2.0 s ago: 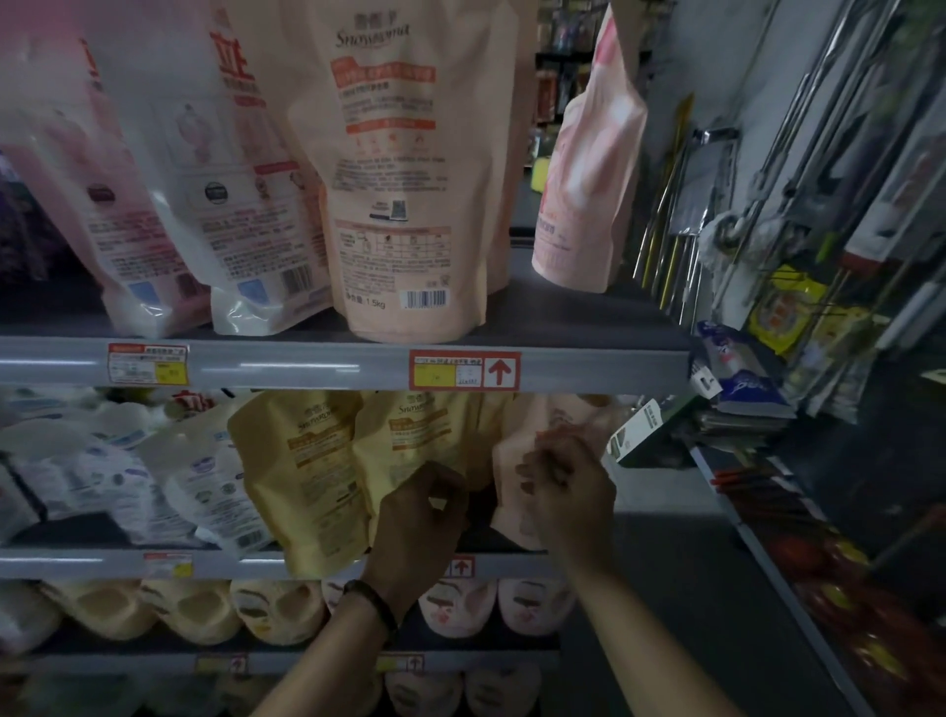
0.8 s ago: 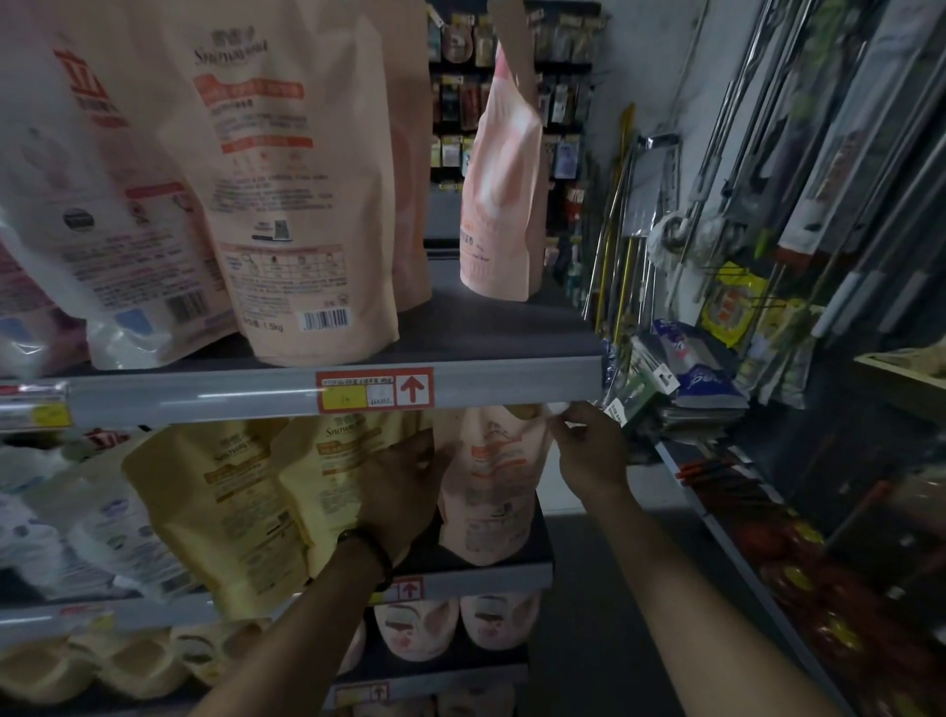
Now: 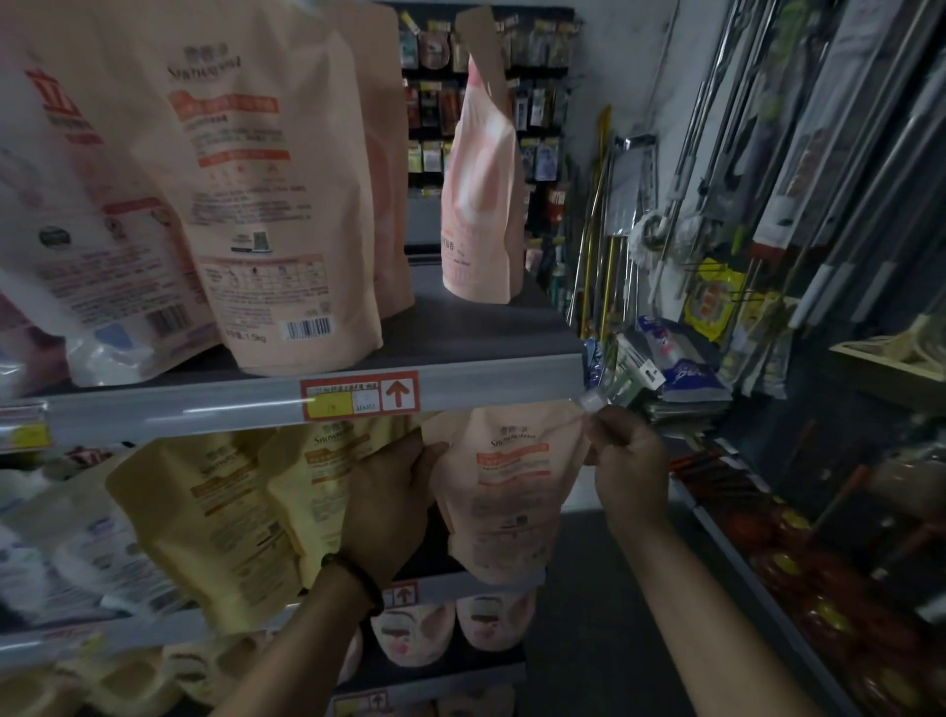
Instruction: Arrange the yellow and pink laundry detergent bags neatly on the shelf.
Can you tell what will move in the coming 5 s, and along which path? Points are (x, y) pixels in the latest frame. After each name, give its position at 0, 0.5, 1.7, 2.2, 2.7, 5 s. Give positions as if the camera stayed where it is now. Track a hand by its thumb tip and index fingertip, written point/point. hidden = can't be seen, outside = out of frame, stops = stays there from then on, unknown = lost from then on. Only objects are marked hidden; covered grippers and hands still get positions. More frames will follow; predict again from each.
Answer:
pink detergent pouch: (504, 488) (522, 511) (513, 171) (491, 109) (495, 190) (496, 166)
left hand: (437, 443)/(442, 441) (449, 468)/(469, 445) unknown
right hand: (586, 418)/(576, 420) (620, 453)/(606, 452) outside outside (608, 50)/(603, 52) (461, 295)/(501, 223)

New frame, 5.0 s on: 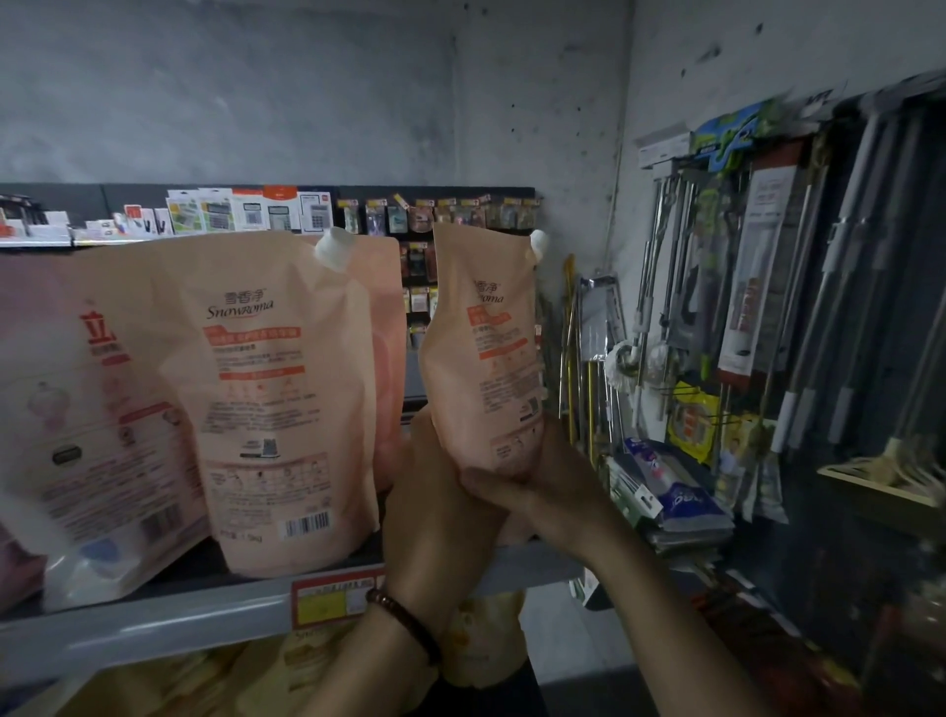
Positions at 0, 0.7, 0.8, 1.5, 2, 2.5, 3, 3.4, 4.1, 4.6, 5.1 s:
pink detergent pouch: (485, 355) (491, 370) (490, 371) (512, 352) (544, 324) (514, 351) (485, 376) (485, 377) (486, 375) (477, 376) (476, 377)
left hand: (514, 485)/(472, 415) (424, 365)/(466, 387) (446, 378)/(482, 393) unknown
right hand: (459, 486)/(492, 406) (425, 484)/(525, 390) (427, 475)/(532, 383) (450, 405)/(524, 355) unknown

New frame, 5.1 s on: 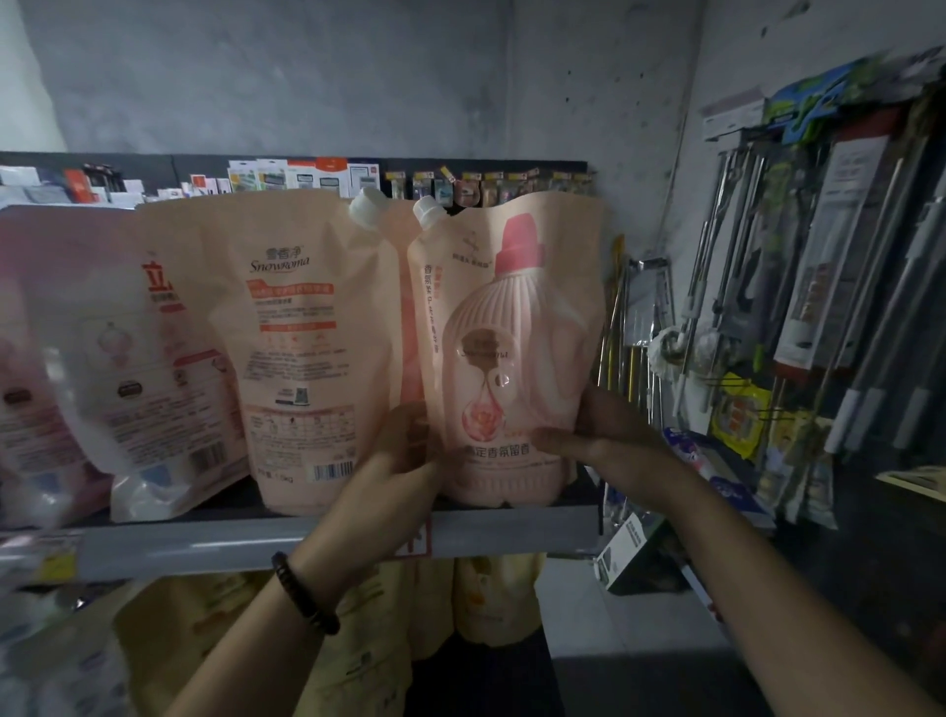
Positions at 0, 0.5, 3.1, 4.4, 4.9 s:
right hand: (531, 436)/(529, 394) (563, 454)/(564, 424) unknown

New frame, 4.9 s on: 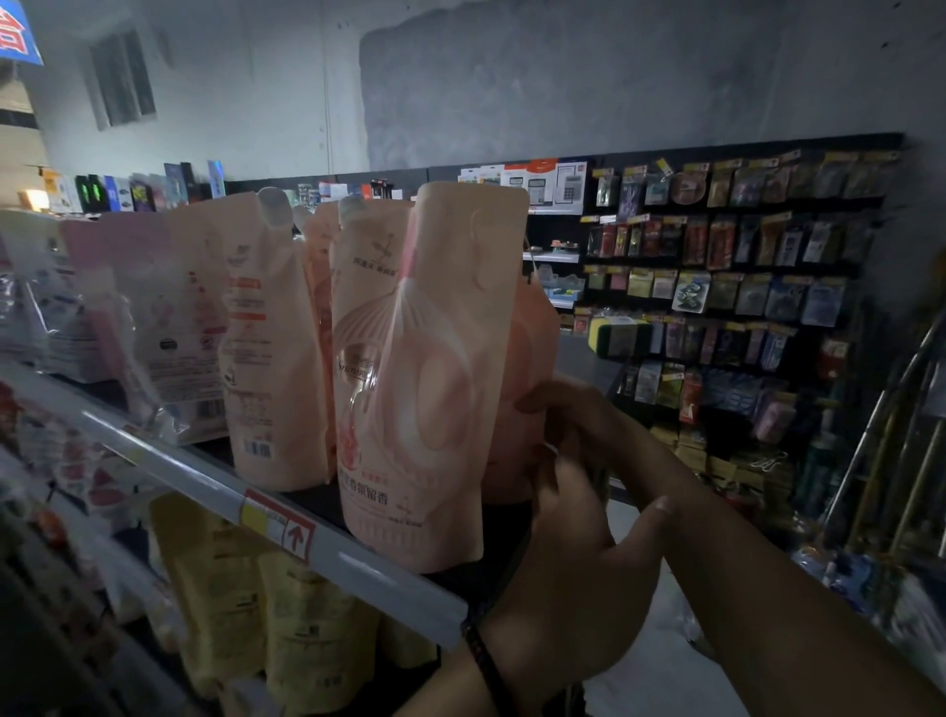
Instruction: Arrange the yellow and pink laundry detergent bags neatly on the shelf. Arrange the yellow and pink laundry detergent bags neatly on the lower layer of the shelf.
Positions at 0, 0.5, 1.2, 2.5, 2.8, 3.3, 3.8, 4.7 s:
left hand: (666, 496)/(611, 420) (628, 477)/(623, 451) (509, 530)/(526, 528) (228, 611)/(238, 620) (225, 623)/(231, 617) (243, 574)/(247, 537) (259, 558)/(265, 546) (257, 589)/(260, 604)
right hand: (509, 405)/(503, 397) (520, 395)/(498, 379) (537, 468)/(522, 448) (445, 677)/(432, 678) (376, 681)/(372, 682) (283, 637)/(316, 615) (253, 621)/(313, 578) (243, 616)/(287, 577)

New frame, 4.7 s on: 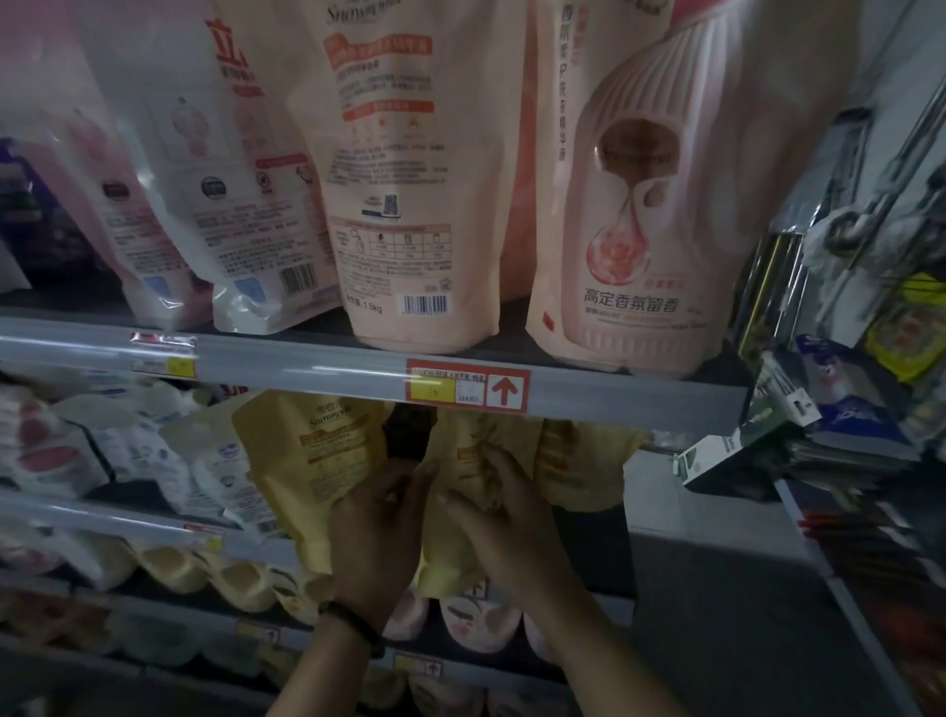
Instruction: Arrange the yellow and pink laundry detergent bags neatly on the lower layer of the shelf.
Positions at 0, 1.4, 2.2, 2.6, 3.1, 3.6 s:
yellow detergent pouch: (466, 495) (529, 506) (544, 494) (554, 496) (587, 501) (583, 497)
left hand: (425, 465)/(436, 478) (483, 484)/(485, 475) (473, 429)/(480, 431) (490, 438)/(490, 443) (516, 458)/(512, 464) (520, 450)/(525, 458)
right hand: (442, 488)/(459, 444) (569, 457)/(584, 496) (596, 437)/(608, 449) (622, 430)/(629, 442) (664, 433)/(662, 440) (664, 434)/(669, 464)

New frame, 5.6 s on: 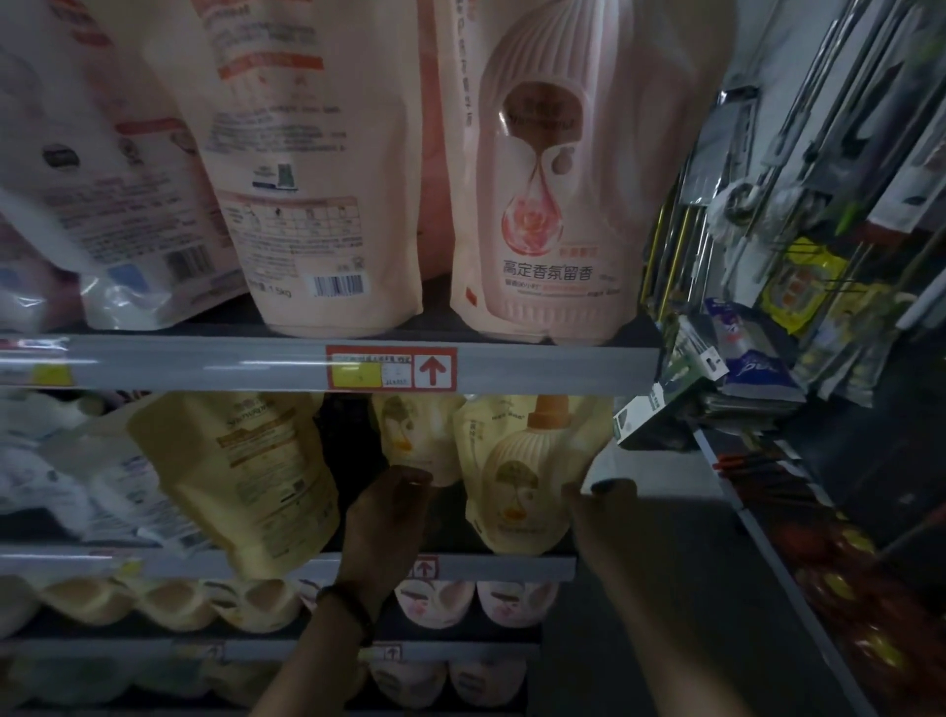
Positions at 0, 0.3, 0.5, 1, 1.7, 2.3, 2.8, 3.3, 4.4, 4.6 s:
yellow detergent pouch: (248, 478) (248, 478) (248, 478) (249, 472) (249, 464) (287, 454) (318, 454) (354, 474) (382, 463) (383, 464)
left hand: (426, 480)/(432, 479) (360, 501)/(370, 501) (282, 499)/(282, 504) (224, 504)/(188, 475) (206, 493)/(216, 486) (279, 509)/(287, 497) (324, 516)/(323, 469) (330, 505)/(317, 478) (360, 501)/(343, 462) (359, 502)/(349, 457)
right hand: (569, 476)/(592, 478) (489, 518)/(504, 516) (432, 517)/(436, 526) (266, 512)/(283, 486) (211, 505)/(244, 448) (206, 465)/(264, 467) (303, 441)/(300, 472) (363, 421)/(364, 438) (416, 411)/(418, 417) (424, 423)/(415, 438)

